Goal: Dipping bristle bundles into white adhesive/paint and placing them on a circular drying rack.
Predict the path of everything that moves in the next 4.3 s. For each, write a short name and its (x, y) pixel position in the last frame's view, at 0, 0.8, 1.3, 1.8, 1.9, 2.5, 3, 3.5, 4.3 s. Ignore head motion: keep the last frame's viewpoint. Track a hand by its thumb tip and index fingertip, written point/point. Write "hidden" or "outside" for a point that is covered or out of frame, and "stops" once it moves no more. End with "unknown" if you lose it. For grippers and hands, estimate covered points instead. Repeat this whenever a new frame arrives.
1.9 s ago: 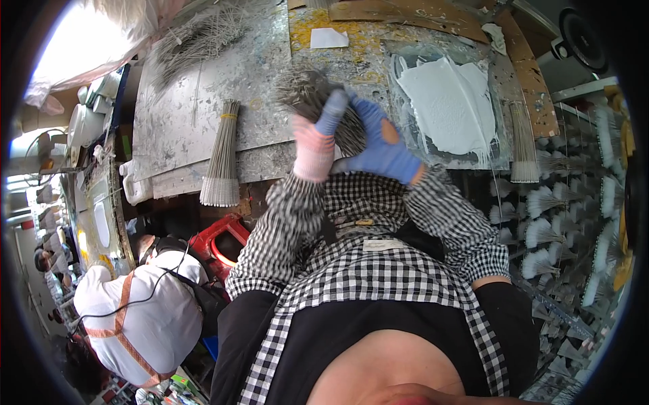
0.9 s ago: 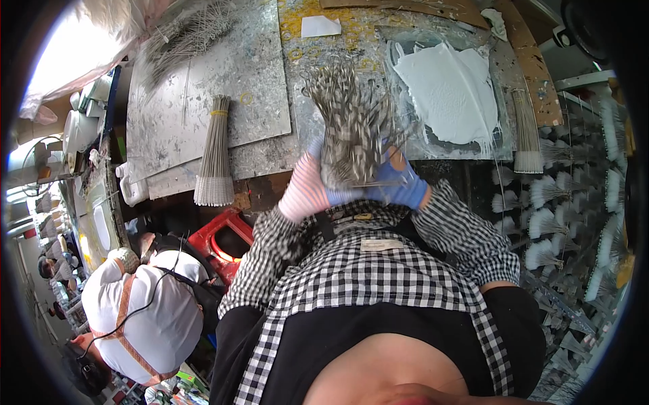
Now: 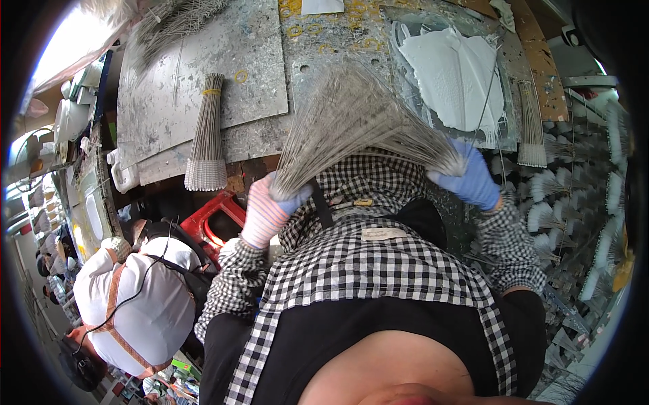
bundle of wire-handled bristle brushes: (355, 127) (294, 132) (342, 108) (340, 124) (345, 134) (328, 169) (346, 174) (336, 175) (325, 179)
pair of thin wire brushes: hidden hidden hidden hidden hidden hidden hidden (419, 94) (364, 193)
left hand: (312, 190)/(305, 180) (316, 192)/(309, 198) (335, 175)/(334, 173) (375, 206)/(364, 172) (373, 214)/(351, 166) (350, 162)/(340, 109) (370, 169)/(370, 150) (354, 166)/(353, 145) (337, 155)/(343, 145)
right hand: (427, 172)/(421, 160) (431, 117)/(424, 104) (361, 171)/(363, 162) (347, 198)/(344, 157) (346, 193)/(342, 167) (361, 222)/(351, 161) (381, 124)/(376, 134) (495, 44)/(479, 42) (376, 155)/(375, 141)

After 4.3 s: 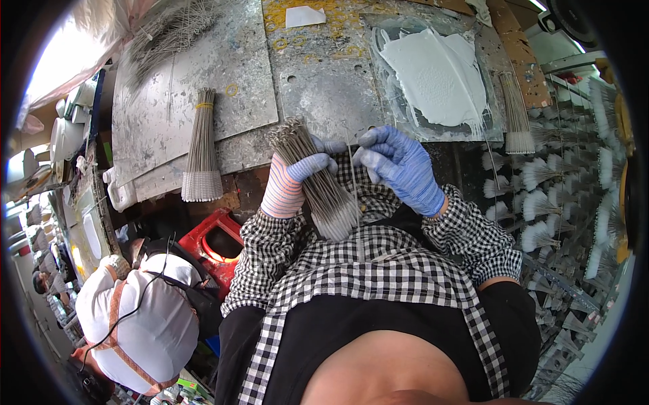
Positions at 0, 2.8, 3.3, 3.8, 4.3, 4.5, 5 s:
bundle of wire-handled bristle brushes: (317, 182) (329, 127) (332, 137) (336, 128) (334, 138) (335, 133) (345, 117)
left hand: (327, 158)/(332, 149) (326, 139)/(323, 109) (354, 194)/(345, 157) (351, 187)/(353, 180) (341, 186)/(338, 175) (338, 193)/(335, 176) (331, 184)/(331, 178)
right hand: (364, 155)/(362, 142) (337, 130)/(325, 96) (337, 203)/(339, 151) (349, 186)/(341, 178) (348, 187)/(342, 180) (347, 178)/(344, 176) (361, 176)/(355, 167)

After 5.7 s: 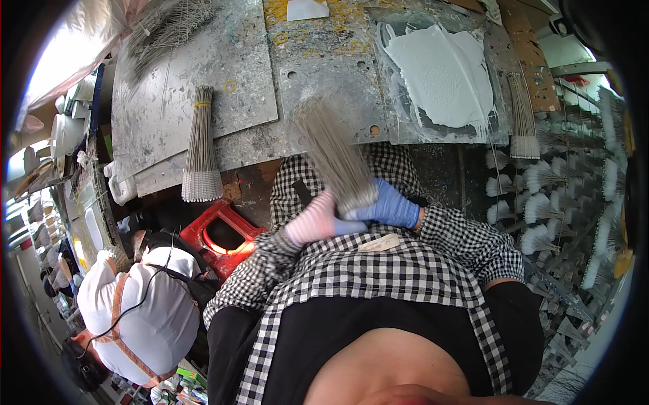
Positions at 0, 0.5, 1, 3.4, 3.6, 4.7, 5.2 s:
bundle of wire-handled bristle brushes: (337, 157) (337, 144) (329, 53) hidden hidden (437, 75) (445, 77)
left hand: (363, 229)/(354, 170) (401, 154)/(379, 46) (362, 38)/(357, 29) (364, 64)/(371, 45) (376, 51)/(391, 34) (487, 54)/(481, 46) (486, 57)/(484, 50)
right hand: (350, 221)/(342, 195) (336, 168)/(340, 91) (315, 113)/(336, 65) (320, 95)/(327, 58) (312, 95)/(315, 58) (426, 63)/(435, 50) (430, 66)/(442, 56)

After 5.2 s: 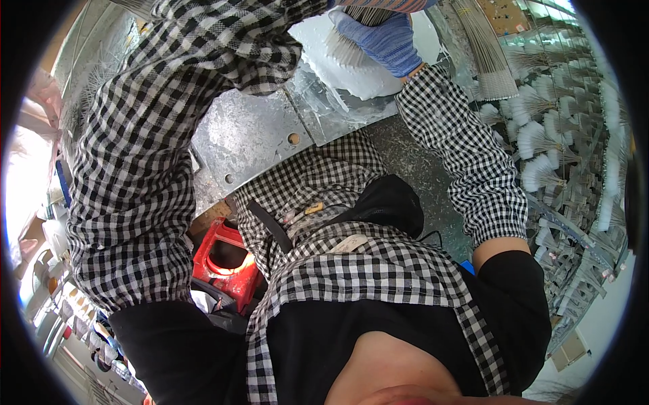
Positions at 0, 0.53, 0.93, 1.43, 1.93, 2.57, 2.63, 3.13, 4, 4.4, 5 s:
bundle of wire-handled bristle brushes: (357, 35) (354, 35) (351, 41) outside (198, 103) (129, 72) (129, 75) (141, 105) (180, 90) (208, 145) (214, 110)
yellow rubber band: hidden hidden hidden hidden hidden hidden (184, 26) (169, 23) (179, 87) hidden hidden
right hand: (340, 26)/(348, 10) (340, 27)/(342, 12) (334, 32)/(345, 5) (328, 25)/(331, 1) (264, 41)/(257, 24) (211, 22)/(220, 13) (187, 26)/(198, 23) (173, 31)/(146, 11) (156, 7)/(154, 9) unknown

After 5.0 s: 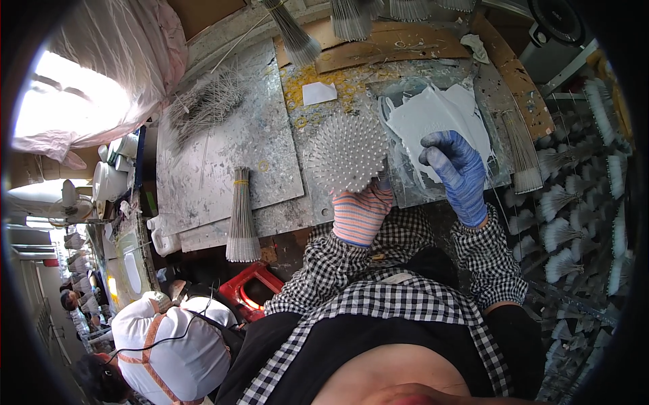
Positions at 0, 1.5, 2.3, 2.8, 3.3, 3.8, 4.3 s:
bundle of wire-handled bristle brushes: (348, 154) (337, 136) (408, 127) (455, 126) (437, 120) (413, 126) (458, 132)
yellow rubber band: hidden (289, 93) (415, 110) (469, 127) (469, 129) stops
left hand: (374, 167)/(377, 150) (349, 128)/(347, 113) (440, 107)/(428, 91) (449, 133)/(451, 112) (452, 116)/(451, 97) (448, 80)/(436, 67) (446, 130)/(455, 108)
right hand: (429, 152)/(424, 142) (407, 150)/(403, 141) (434, 144)/(434, 128) (431, 140)/(435, 130) (435, 135)/(440, 126) (433, 126)/(439, 114) (431, 140)/(433, 117)

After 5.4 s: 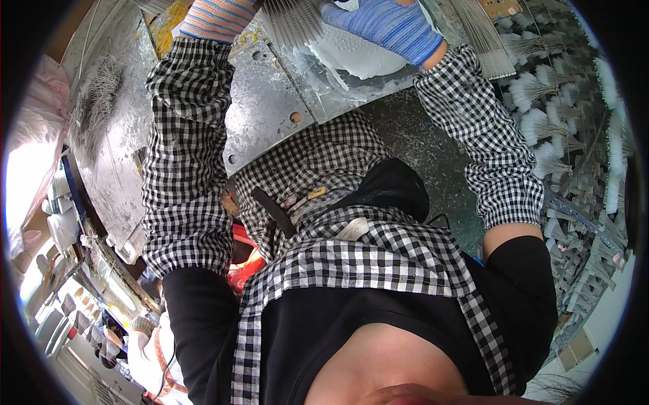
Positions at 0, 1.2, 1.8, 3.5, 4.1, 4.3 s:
bundle of wire-handled bristle brushes: (294, 18) (207, 64) (219, 58) (81, 119) (125, 12) (140, 1)
left hand: outside (210, 72)/(219, 51) (214, 79)/(221, 56) (70, 97)/(73, 92) outside outside
right hand: (326, 4)/outside (380, 30)/(377, 16) (364, 39)/(360, 27) (58, 80)/(57, 74) unknown

